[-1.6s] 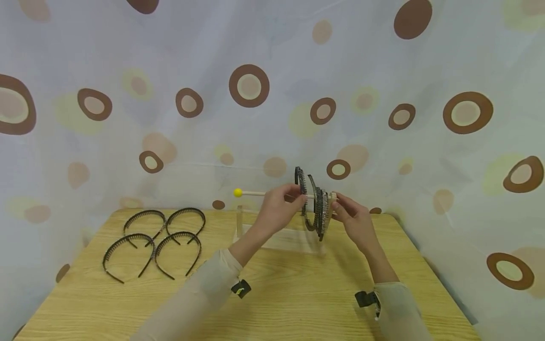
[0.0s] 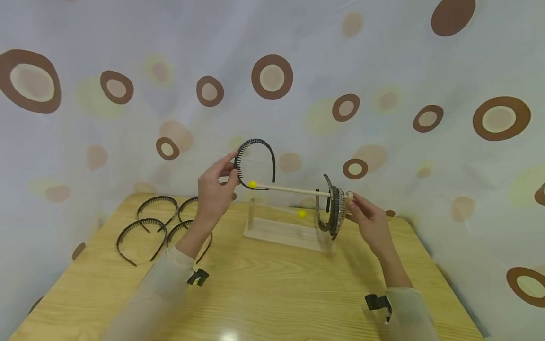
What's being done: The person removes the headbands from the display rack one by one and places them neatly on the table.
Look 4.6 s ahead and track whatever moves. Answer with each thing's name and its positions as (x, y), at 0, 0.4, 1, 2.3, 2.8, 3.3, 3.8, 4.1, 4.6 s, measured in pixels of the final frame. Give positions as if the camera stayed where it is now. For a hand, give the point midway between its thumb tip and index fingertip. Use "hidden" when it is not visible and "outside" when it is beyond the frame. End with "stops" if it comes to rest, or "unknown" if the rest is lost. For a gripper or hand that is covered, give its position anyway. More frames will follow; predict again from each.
black toothed headband: (255, 164) (227, 164) (229, 188) (237, 215) stops
large dark toothed headband: (329, 207) (328, 207) (341, 207) (347, 208) stops
black toothed headband: (337, 208) (337, 208) (351, 209) (356, 210) stops
rhinestone toothed headband: (341, 209) (342, 209) (356, 210) (360, 211) stops
wooden display rack with yellow knobs: (295, 217) (295, 216) (308, 217) stops
left hand: (245, 161) (217, 164) (220, 180) (231, 198) (250, 195) (309, 216) (347, 225) (351, 229) (349, 231)
right hand: (354, 197) (355, 196) (367, 196) (372, 196) stops

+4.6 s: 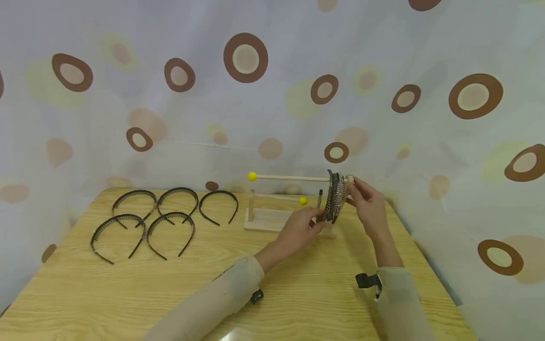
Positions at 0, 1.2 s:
large dark toothed headband: (329, 197) (310, 185)
left hand: (331, 217) (307, 177)

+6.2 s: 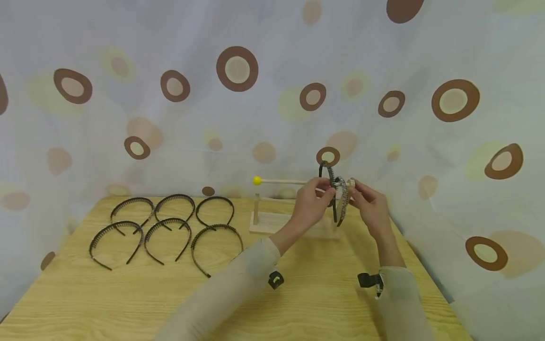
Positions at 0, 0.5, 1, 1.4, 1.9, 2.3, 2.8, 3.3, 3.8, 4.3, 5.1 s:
black toothed headband: (327, 184) (315, 169) (283, 167) (250, 165) (251, 195) (253, 206) (252, 211) stops
rhinestone toothed headband: (341, 201) (350, 207) (360, 213) (366, 214) (374, 211) (374, 213) (374, 213) (374, 213) (374, 213) (374, 213) (376, 207)
wooden display rack with yellow knobs: (298, 208) (307, 211) (316, 215) (321, 217) (330, 216) stops
left hand: (337, 185) (309, 169) (270, 159) (239, 154) (247, 178) (251, 187) (250, 193) (252, 189) (301, 215) (362, 214) (382, 206)
right hand: (354, 184) (365, 189) (374, 195) (381, 198) (387, 195) stops

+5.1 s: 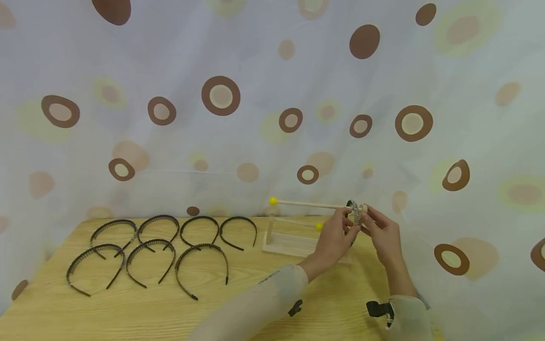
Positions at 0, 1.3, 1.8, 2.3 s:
rhinestone toothed headband: (353, 219) (330, 195) (290, 180) (239, 198)
left hand: (358, 216) (322, 190) (278, 176) (229, 194)

